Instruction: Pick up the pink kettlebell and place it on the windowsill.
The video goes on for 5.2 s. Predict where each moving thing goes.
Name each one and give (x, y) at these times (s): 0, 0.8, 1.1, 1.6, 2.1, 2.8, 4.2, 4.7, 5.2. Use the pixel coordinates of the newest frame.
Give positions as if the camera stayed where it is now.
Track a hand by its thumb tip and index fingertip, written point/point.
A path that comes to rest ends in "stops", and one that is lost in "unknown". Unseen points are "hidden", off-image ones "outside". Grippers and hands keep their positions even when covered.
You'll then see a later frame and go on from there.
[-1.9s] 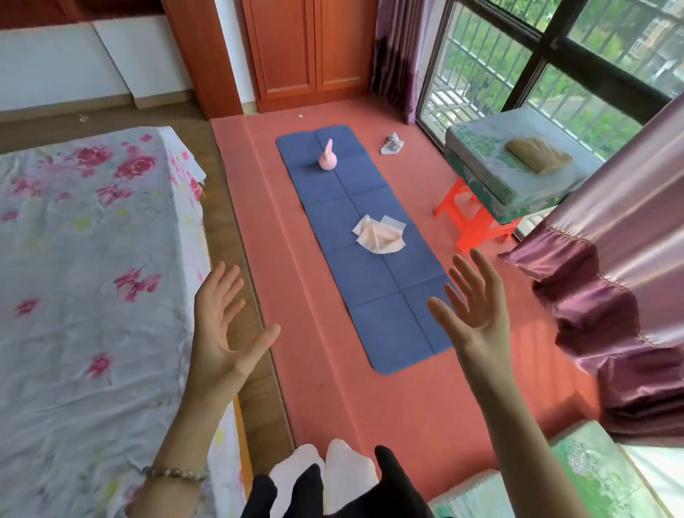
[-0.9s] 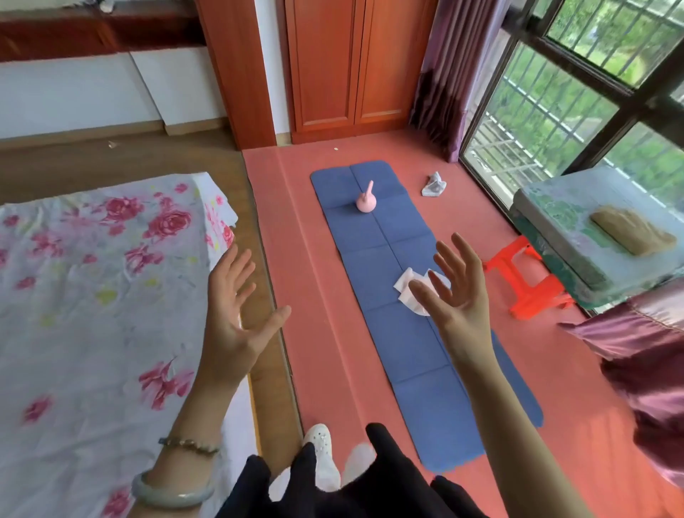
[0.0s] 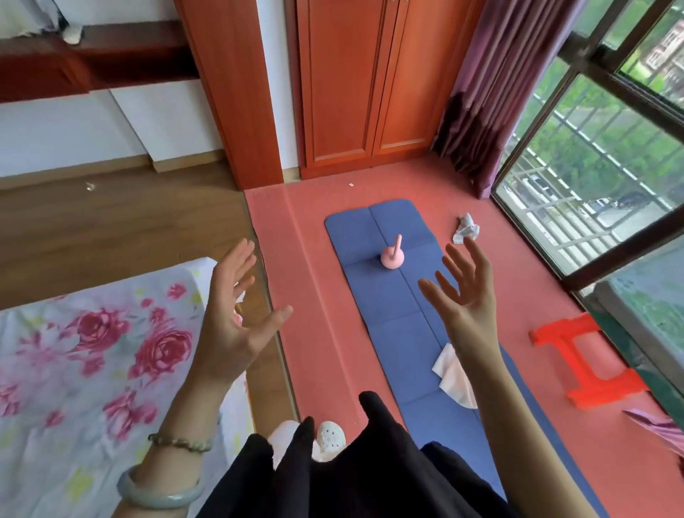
pink kettlebell: (393, 254) (393, 254) (393, 254) (393, 254) (393, 254) (393, 254) (408, 209) (422, 149) (434, 177)
left hand: (291, 307)/(253, 238) (254, 103)/(253, 65) (292, 86)/(299, 57) (367, 57)/(379, 39) (398, 83)/(415, 65) (394, 201)/(409, 196) (409, 191)/(413, 189) (425, 123)/(432, 119) (454, 139)/(463, 141)
right hand: (421, 282)/(457, 237) (334, 126)/(366, 101) (357, 109)/(391, 94) (410, 86)/(446, 79) (432, 105)/(465, 98) (410, 214)/(429, 216) (409, 209)/(411, 207) (428, 140)/(429, 135) (440, 157)/(441, 172)

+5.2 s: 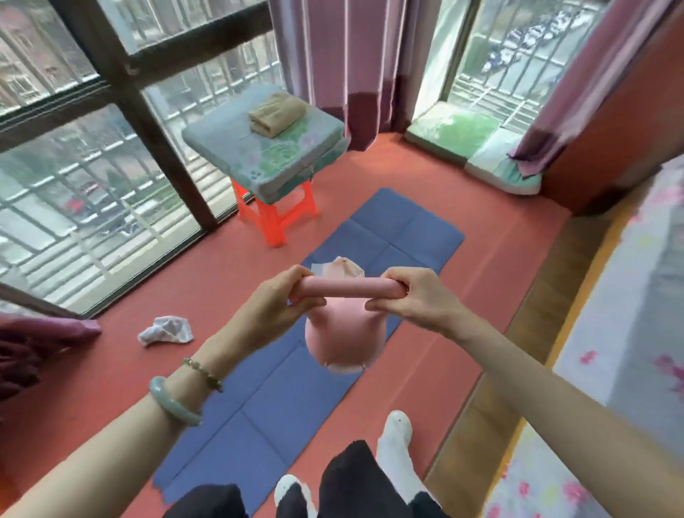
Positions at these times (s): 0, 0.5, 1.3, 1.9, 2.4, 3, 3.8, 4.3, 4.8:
pink kettlebell: (345, 321) (507, 232) (588, 135) (609, 88) (559, 56) (507, 40) (481, 34) (474, 82) (455, 115)
left hand: (321, 300)/(312, 290) (528, 187)/(505, 185) (614, 83)/(608, 77) (638, 34)/(631, 31) (583, 6)/(579, 1) outside outside (475, 42)/(478, 42) (454, 83)/(459, 83)
right hand: (365, 309)/(382, 300) (553, 206)/(570, 199) (644, 90)/(650, 89) (660, 41)/(663, 39) (601, 12)/(604, 8) outside outside (491, 46)/(491, 44) (470, 88)/(470, 88)

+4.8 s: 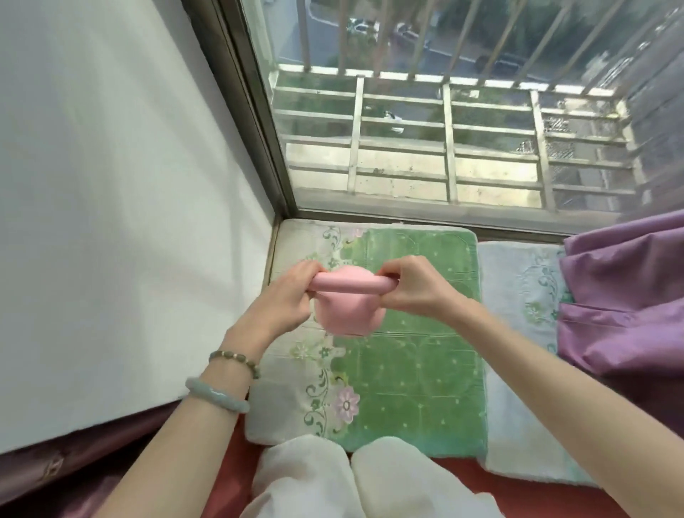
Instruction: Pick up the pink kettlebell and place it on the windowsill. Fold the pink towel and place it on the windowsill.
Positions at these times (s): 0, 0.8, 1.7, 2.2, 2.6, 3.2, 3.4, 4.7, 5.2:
pink kettlebell: (349, 300) (331, 252) (330, 281) (335, 304) stops
left hand: (306, 287)/(324, 279) (309, 288)/(316, 272) (306, 331)/(312, 317) (323, 306)/(310, 255) unknown
right hand: (386, 300)/(383, 297) (357, 287)/(354, 277) (364, 336)/(347, 320) (387, 322)/(378, 250) unknown

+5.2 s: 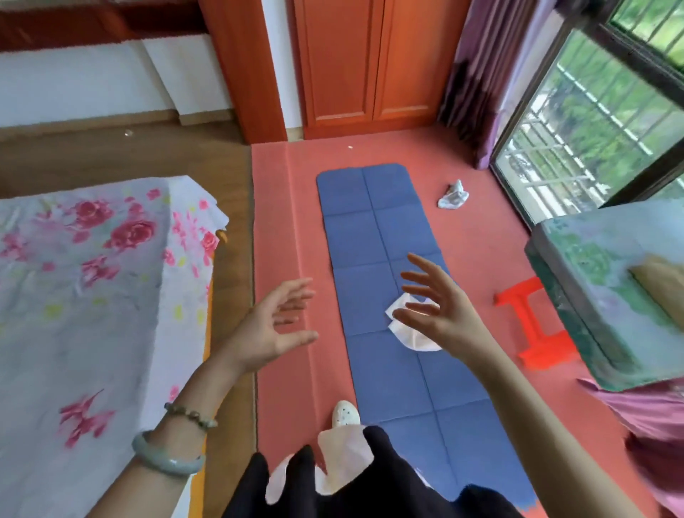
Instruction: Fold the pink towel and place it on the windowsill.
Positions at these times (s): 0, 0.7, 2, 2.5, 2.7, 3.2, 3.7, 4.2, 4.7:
thin pale pink towel: (411, 326) (411, 326) (422, 319) (423, 312) (434, 299) (501, 195) (502, 141) (588, 170) (494, 249)
left hand: (321, 336)/(313, 280) (378, 205)/(401, 182) (406, 309)/(412, 308) (421, 301)/(419, 301) (441, 283)/(439, 283) (535, 145)/(534, 141) (544, 52)/(573, 69) (456, 250)/(474, 262) (482, 215)/(481, 230)
right hand: (393, 312)/(408, 256) (448, 224)/(479, 194) (392, 323)/(402, 325) (422, 326)/(421, 327) (446, 313)/(447, 311) (555, 201)/(563, 186) (643, 55)/(628, 39) outside outside

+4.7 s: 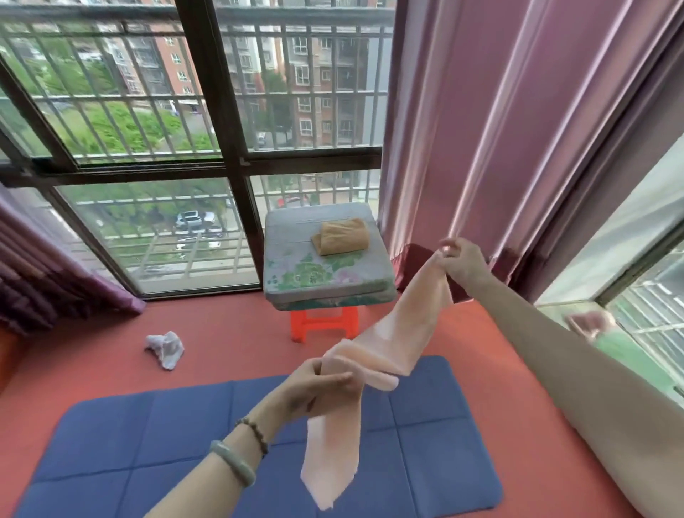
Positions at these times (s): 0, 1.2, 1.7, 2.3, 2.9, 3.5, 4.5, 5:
thin pale pink towel: (363, 368) (381, 374) (354, 334) (389, 331) (368, 387) (398, 379) (454, 433) (663, 452)
left hand: (355, 379)/(356, 379) (361, 319)/(367, 309) (306, 342)/(281, 304) (361, 372)/(354, 358) (385, 360)/(377, 351) (370, 394)/(373, 335) (446, 362)/(431, 347) (666, 449)/(611, 417)
right hand: (443, 262)/(439, 249) (367, 319)/(368, 304) (357, 256)/(361, 261) (420, 215)/(428, 229) (392, 383)/(382, 364) (376, 342)/(388, 353) (462, 429)/(460, 407) (671, 454)/(675, 438)

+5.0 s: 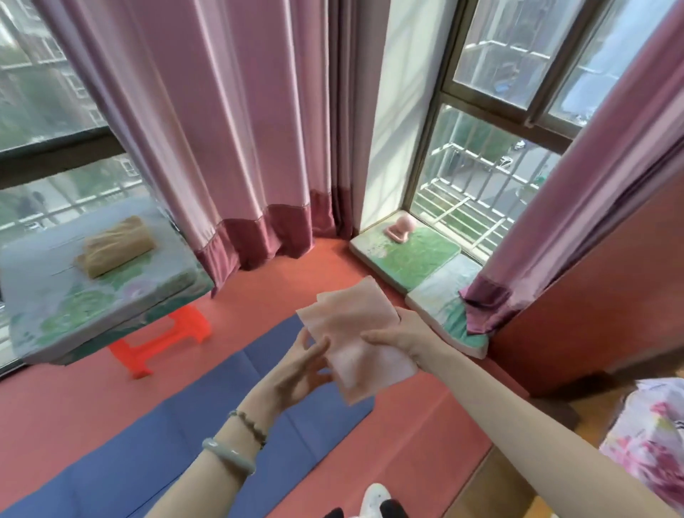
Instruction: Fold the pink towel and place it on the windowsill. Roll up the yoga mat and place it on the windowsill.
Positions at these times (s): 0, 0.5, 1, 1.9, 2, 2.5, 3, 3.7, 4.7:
thin pale pink towel: (357, 337) (426, 278) (430, 198) (403, 165) (398, 176) (380, 233) (380, 239) (385, 218) (385, 218)
left hand: (341, 340)/(335, 323) (421, 278)/(404, 254) (423, 196)/(411, 197) (398, 163)/(396, 158) (394, 171)/(392, 167) (373, 231)/(374, 228) (373, 236)/(371, 230) (414, 129)/(415, 119) (487, 72)/(506, 57)
right hand: (361, 336)/(365, 321) (448, 281)/(440, 279) (446, 201)/(443, 198) (411, 171)/(414, 171) (403, 182)/(407, 181) (383, 238)/(387, 236) (386, 240)/(391, 241) (425, 137)/(432, 125) (499, 90)/(532, 71)

